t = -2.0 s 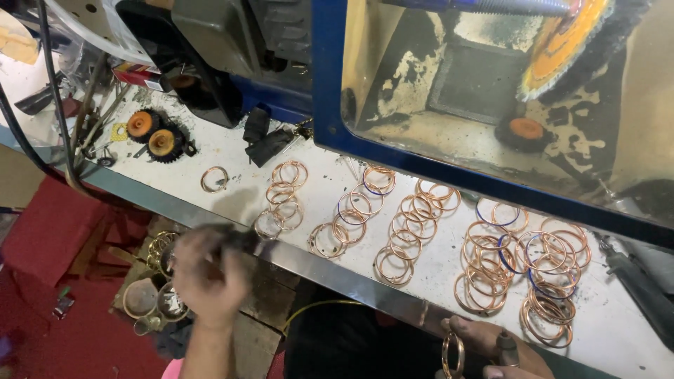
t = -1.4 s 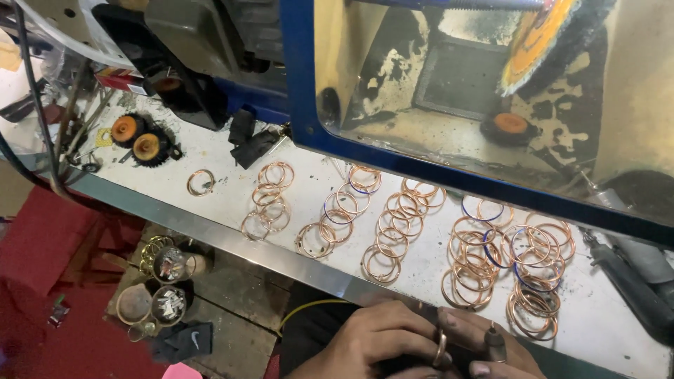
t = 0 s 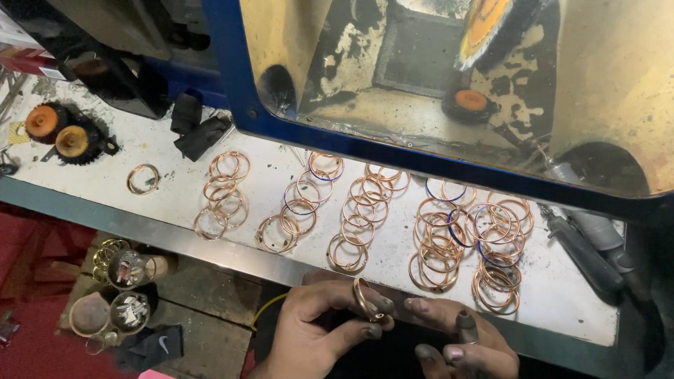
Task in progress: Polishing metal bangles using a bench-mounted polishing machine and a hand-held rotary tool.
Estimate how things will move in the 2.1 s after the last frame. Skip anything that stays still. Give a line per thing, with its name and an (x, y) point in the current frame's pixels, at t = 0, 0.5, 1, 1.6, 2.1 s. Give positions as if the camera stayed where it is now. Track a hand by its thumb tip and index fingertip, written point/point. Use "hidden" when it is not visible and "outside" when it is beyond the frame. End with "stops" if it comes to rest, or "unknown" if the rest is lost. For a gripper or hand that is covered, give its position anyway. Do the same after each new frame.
rose-gold metal bangle: (368, 300) (389, 294) (390, 299) (400, 304) (399, 306)
left hand: (385, 326)/(378, 315) (386, 318)/(386, 308) (391, 321)/(389, 314) (394, 324)/(394, 314) (390, 324)/(395, 324)
right hand: (428, 340)/(454, 353) (415, 345)/(444, 350) (413, 356)/(450, 358) (423, 356)/(459, 352) (420, 359)/(454, 358)

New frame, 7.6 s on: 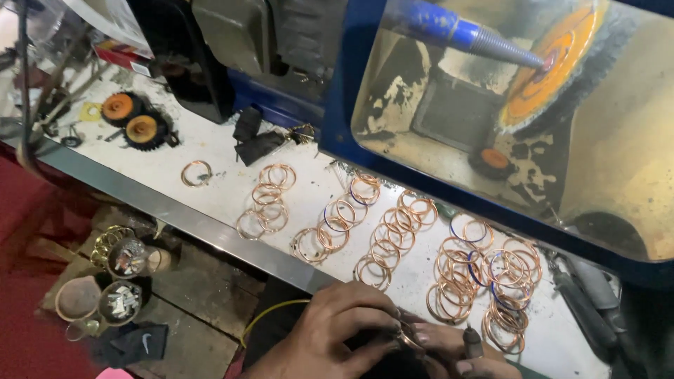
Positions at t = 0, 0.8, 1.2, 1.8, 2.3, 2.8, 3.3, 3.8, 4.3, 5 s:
rose-gold metal bangle: (409, 338) (399, 335) (403, 345) (402, 345) (372, 299) (394, 283) (408, 275) (415, 281) (412, 270) (410, 266)
hand-held rotary tool: (473, 346) (464, 351) (467, 356) (468, 355) (473, 346) (460, 343) (451, 332) (440, 339) (433, 341) (434, 343)
left hand: (398, 338)/(394, 324) (398, 332)/(386, 320) (393, 340)/(397, 319) (383, 330)/(391, 324) (371, 319)/(367, 312) (381, 301)/(392, 287) (411, 299)/(416, 287) (418, 306)/(427, 284) (412, 300)/(424, 269) (410, 299)/(421, 267)
right hand: (459, 378)/(437, 349) (408, 364)/(456, 369) (413, 366)/(459, 375) outside/(458, 371) (440, 361)/(459, 350) outside/(454, 357) (451, 355)/(449, 343) (444, 359)/(441, 350) (432, 355)/(427, 348) (435, 358)/(427, 348)

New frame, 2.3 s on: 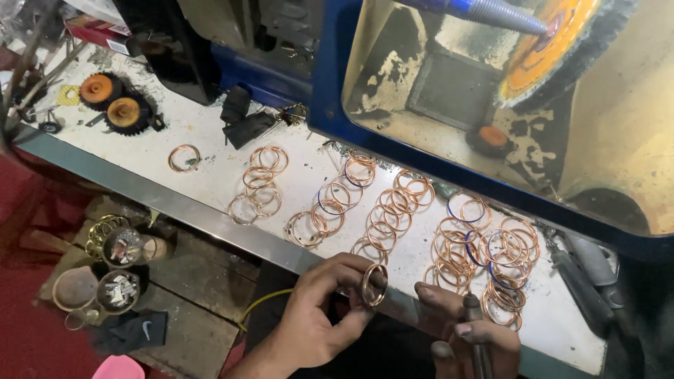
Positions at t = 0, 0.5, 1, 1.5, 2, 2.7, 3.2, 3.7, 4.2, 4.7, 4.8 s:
rose-gold metal bangle: (374, 285) (396, 269) (411, 261) (418, 267) (415, 255) stops
hand-held rotary tool: (477, 331) (464, 328) (454, 317) (443, 324) (436, 326) stops
left hand: (372, 306)/(368, 299) (383, 288)/(394, 273) (414, 285)/(419, 273) (421, 292)/(430, 270) (415, 287)/(427, 254) stops
right hand: (443, 346)/(463, 335) (451, 368)/(458, 342) (454, 339)/(452, 327) (447, 343)/(444, 335) (435, 340)/(430, 334) (439, 344)/(430, 334) stops

